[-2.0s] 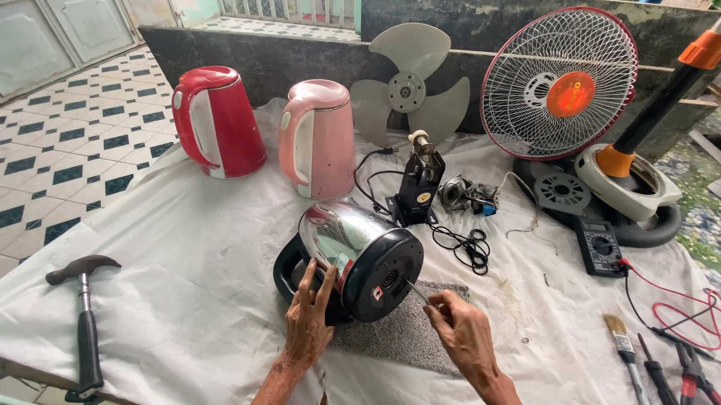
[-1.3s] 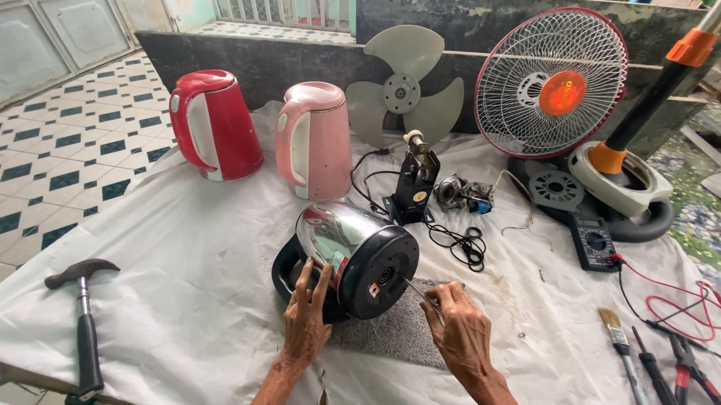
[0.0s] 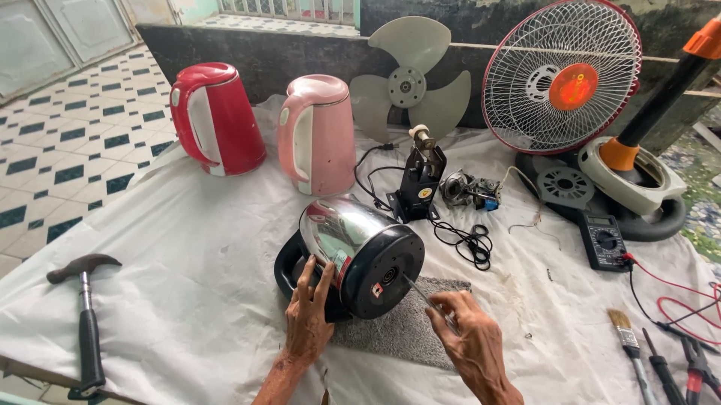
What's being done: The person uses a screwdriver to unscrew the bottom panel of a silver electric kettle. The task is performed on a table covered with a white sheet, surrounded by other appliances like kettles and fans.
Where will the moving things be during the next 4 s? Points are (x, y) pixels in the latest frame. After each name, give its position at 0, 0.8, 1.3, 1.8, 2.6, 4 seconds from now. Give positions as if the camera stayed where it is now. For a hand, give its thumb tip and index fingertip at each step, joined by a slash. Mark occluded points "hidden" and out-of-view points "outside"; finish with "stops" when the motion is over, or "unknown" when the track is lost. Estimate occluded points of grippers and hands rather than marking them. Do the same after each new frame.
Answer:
slim metal screwdriver: (431, 304) (427, 290) stops
right hand: (431, 311)/(432, 303) (424, 300)/(424, 295) stops

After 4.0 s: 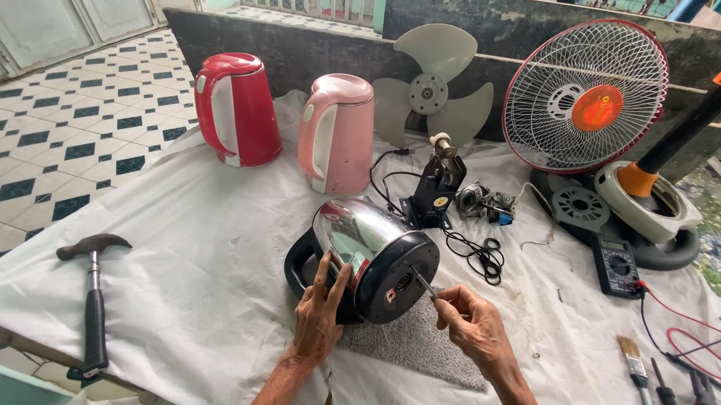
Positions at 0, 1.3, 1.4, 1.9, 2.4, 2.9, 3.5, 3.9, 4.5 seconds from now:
slim metal screwdriver: (437, 298) (434, 297) (436, 304) (435, 300) (434, 311) stops
left hand: (342, 304)/(348, 268) (348, 307)/(341, 269) (345, 308)/(342, 270) (339, 309)/(341, 274) stops
right hand: (437, 308)/(436, 307) (439, 303)/(433, 301) (442, 301)/(430, 299) (436, 307)/(435, 295) (436, 314)/(421, 310) (427, 315)/(423, 309) stops

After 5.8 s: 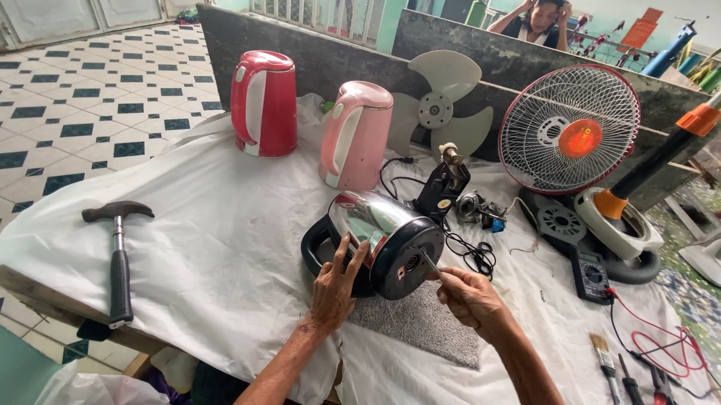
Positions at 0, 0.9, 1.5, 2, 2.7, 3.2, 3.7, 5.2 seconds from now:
right hand: (443, 274)/(429, 276) (448, 284)/(437, 276) (443, 280)/(437, 270) (439, 282)/(440, 267) (443, 281)/(441, 258) (440, 276)/(435, 261) stops

